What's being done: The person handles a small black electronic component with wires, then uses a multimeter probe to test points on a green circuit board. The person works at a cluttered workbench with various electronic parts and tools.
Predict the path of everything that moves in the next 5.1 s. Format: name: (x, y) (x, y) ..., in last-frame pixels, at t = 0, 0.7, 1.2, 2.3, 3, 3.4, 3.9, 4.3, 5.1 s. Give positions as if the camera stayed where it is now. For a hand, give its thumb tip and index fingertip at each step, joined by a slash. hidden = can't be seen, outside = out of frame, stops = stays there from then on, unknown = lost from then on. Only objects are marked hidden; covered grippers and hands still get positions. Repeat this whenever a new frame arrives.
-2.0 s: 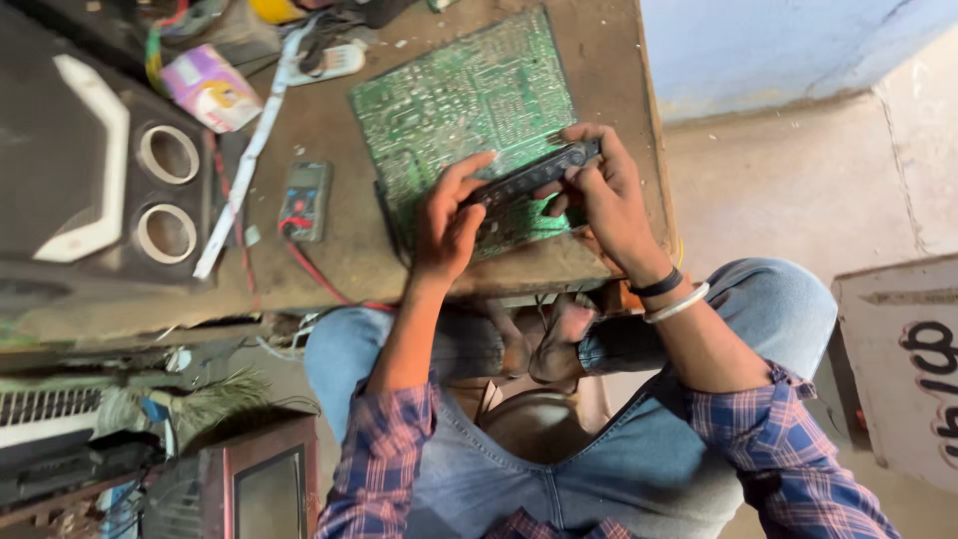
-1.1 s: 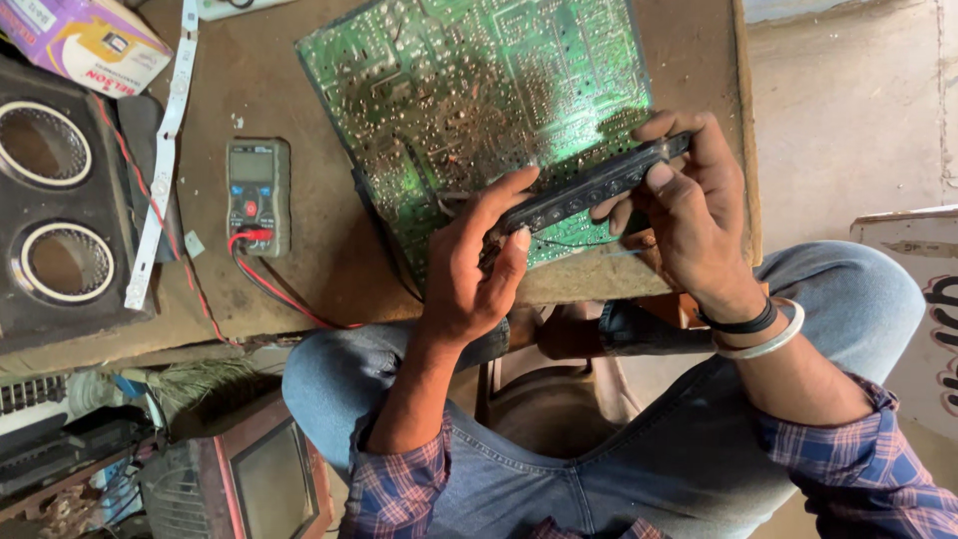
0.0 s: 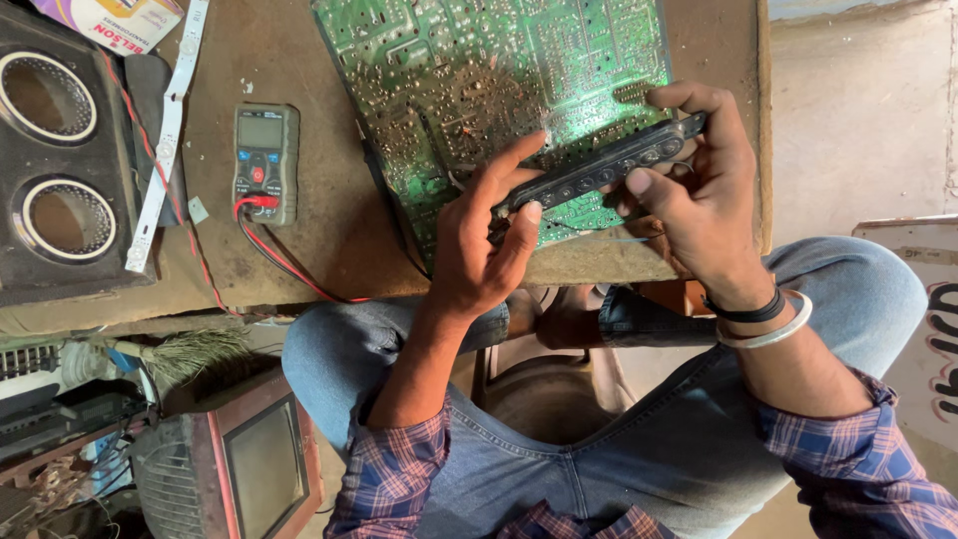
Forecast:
black button panel with wire: (602, 168) (600, 167) (596, 170) (579, 181) stops
left hand: (537, 204)/(528, 143) (549, 209)/(527, 145) (546, 204)/(523, 147) (553, 207)/(524, 152) (554, 206)/(524, 156) (552, 205)/(522, 155) (549, 207)/(518, 156) (506, 219)/(510, 158) (530, 210)/(517, 155)
right hand: (638, 169)/(661, 106) (607, 171)/(668, 106) (601, 175)/(665, 88) (604, 192)/(654, 135) (618, 180)/(655, 138) (643, 175)/(650, 139) (664, 163)/(649, 133) stops

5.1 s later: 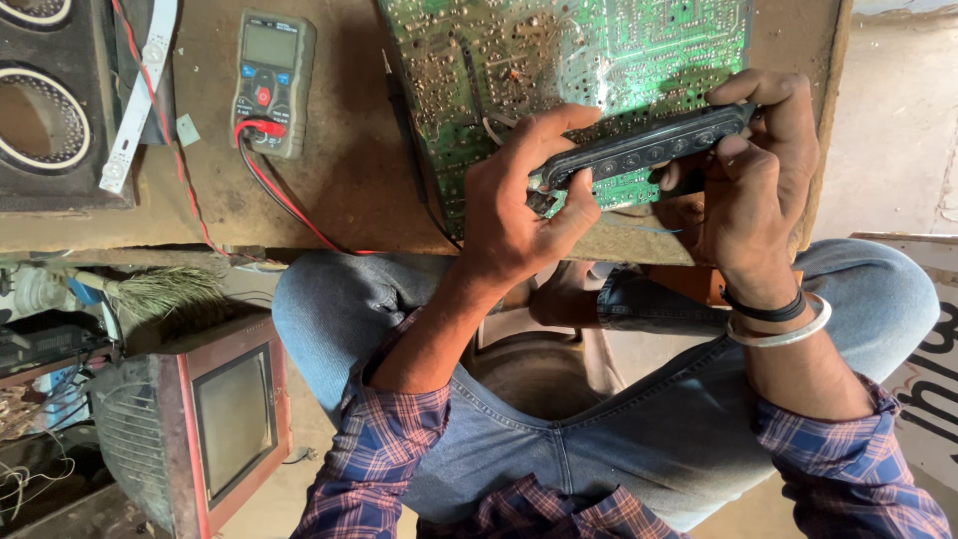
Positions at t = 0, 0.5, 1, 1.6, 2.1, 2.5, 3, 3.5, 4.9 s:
black button panel with wire: (644, 148) (645, 148) (640, 154) (639, 154) (642, 157) (634, 162) (627, 170) (627, 168) (618, 169)
left hand: (585, 176)/(586, 112) (588, 181)/(589, 115) (612, 176)/(587, 113) (611, 176)/(580, 125) (612, 178)/(586, 125) (610, 176)/(585, 124) (573, 180)/(560, 120) (559, 183)/(572, 123) (576, 185)/(563, 122)
right hand: (738, 142)/(728, 108) (657, 161)/(726, 87) (654, 156)/(717, 118) (637, 164)/(712, 117) (661, 159)/(716, 121) (688, 165)/(718, 124) (732, 164)/(705, 130) (722, 159)/(700, 127) (682, 167)/(695, 126)

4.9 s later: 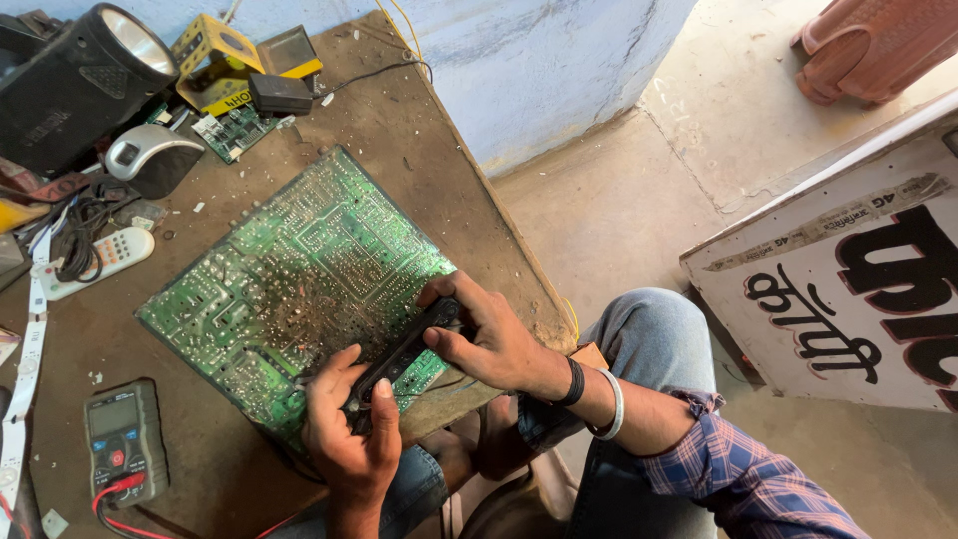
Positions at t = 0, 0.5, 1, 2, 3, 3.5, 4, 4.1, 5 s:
black button panel with wire: (401, 356) (403, 357) (401, 358) (422, 418) (356, 394) (280, 380) (89, 418) (92, 417) (359, 447)
left hand: (385, 382)/(351, 351) (385, 382)/(354, 358) (382, 386)/(343, 353) (409, 444)/(398, 406) (363, 437)/(323, 405) (316, 428)/(270, 392) (192, 430)/(163, 426) (197, 435)/(150, 421) (295, 472)/(300, 447)
right hand: (430, 334)/(427, 301) (430, 334)/(427, 301) (428, 336)/(427, 298) (427, 497)/(378, 418) (395, 456)/(385, 437) (400, 415)/(394, 419) (464, 330)/(466, 334) (469, 326)/(472, 329) (408, 438)/(392, 422)

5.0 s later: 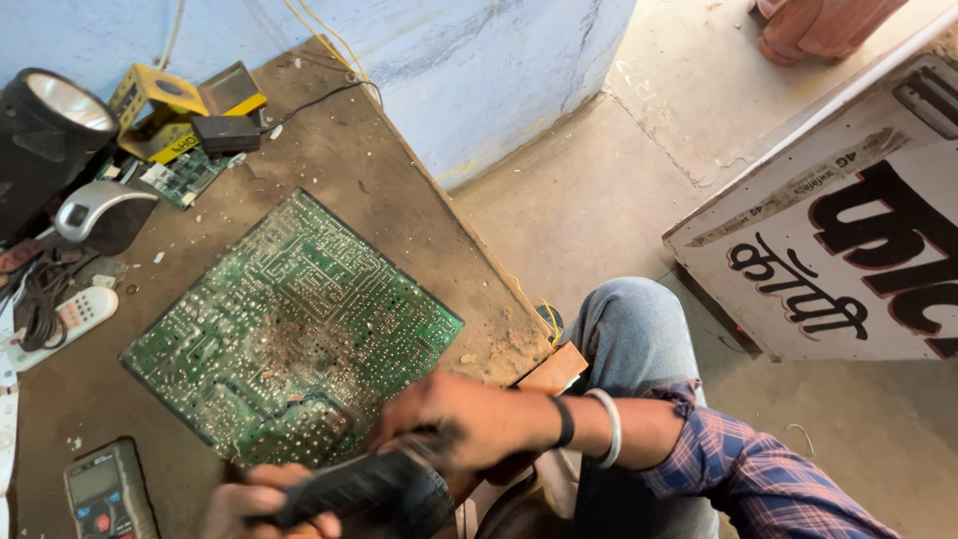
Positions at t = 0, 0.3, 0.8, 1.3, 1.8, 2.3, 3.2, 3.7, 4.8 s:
black button panel with wire: (347, 484) (370, 429) (330, 526) (385, 511) (352, 442) (365, 478) (375, 482) (399, 529) (380, 423)
left hand: (288, 514)/(291, 489) (317, 485)/(320, 461) (275, 537)/(285, 506) (335, 512)/(331, 502) (306, 480)/(295, 456) (289, 498)/(303, 463) (295, 523)/(305, 497) (366, 533)/(363, 516) (332, 462)/(306, 443)
right hand: (391, 471)/(375, 456) (413, 494)/(407, 501) (383, 527)/(377, 528) (405, 481)/(420, 481) (425, 533)/(397, 536) (385, 490)/(380, 492) (392, 514)/(370, 508) (414, 466)/(406, 458) (403, 446)/(378, 425)

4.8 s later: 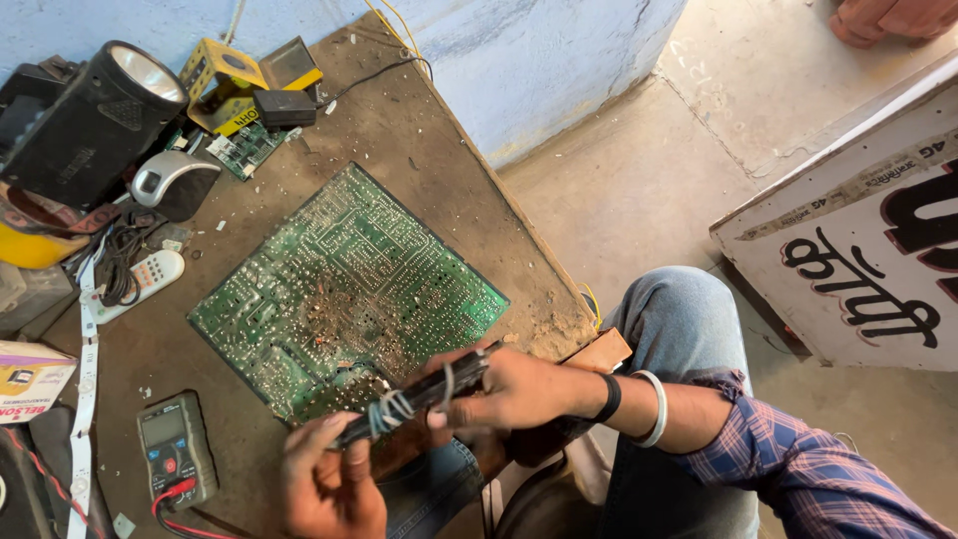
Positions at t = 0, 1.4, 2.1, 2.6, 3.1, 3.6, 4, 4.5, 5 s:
black button panel with wire: (412, 400) (115, 475) (133, 487) stops
large green circuit board: (347, 307) (346, 331) (352, 319) (335, 331) (336, 337) (344, 331) (347, 337) (344, 343) (330, 342)
black multimeter probe: hidden (308, 450) (395, 442) (463, 436) (479, 344) (494, 349) (490, 357) (485, 360) (479, 354)
left hand: (364, 434)/(340, 414) (141, 507)/(94, 490) (311, 411)/(298, 435) (439, 439)/(444, 416) (351, 383)/(235, 399) (355, 366)/(256, 387) stops
right hand: (435, 424)/(409, 401) (456, 379)/(422, 338) (457, 392)/(444, 380) (452, 406)/(420, 394) (411, 346)/(398, 317) (438, 366)/(441, 358) (434, 371)/(432, 365) (425, 375)/(425, 364) (425, 370)/(419, 362)

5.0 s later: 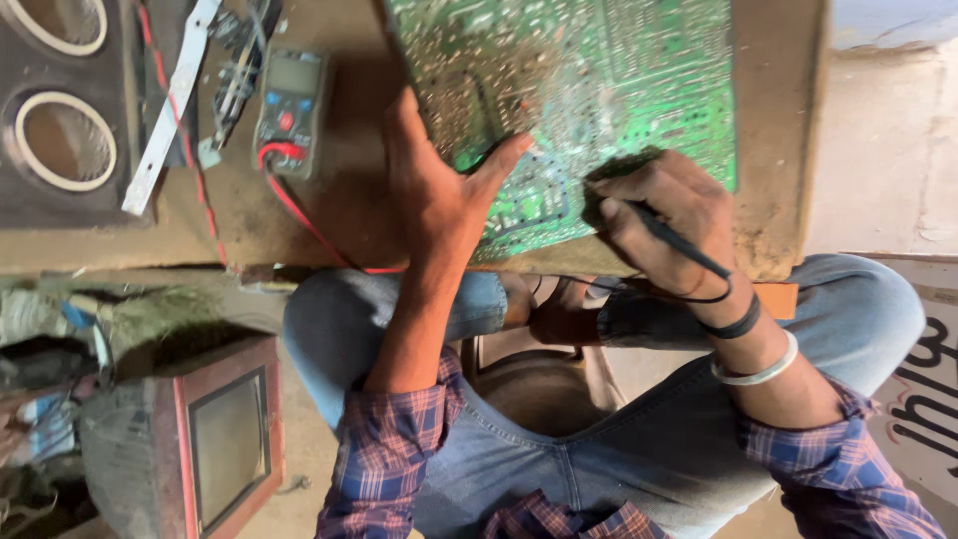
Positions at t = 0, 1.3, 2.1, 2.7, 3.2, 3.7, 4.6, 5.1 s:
large green circuit board: (566, 97) (929, 107) (929, 107) (870, 68) outside outside hidden outside
black multimeter probe: (668, 235) hidden hidden (620, 205) (626, 211) (633, 217) (642, 221) (641, 219)
left hand: (523, 147)/(416, 93) (721, 439)/(726, 467) (640, 340)/(659, 337) (499, 116)/(493, 69) (536, 143)/(535, 87) (562, 144)/(575, 101) (553, 101)/(483, 14) (563, 95)/outside
right hand: (609, 207)/(610, 195) (569, 165)/(568, 133) (598, 181)/(607, 145) (617, 197)/(630, 152) (625, 199)/(628, 164) (621, 198)/(633, 167) stops

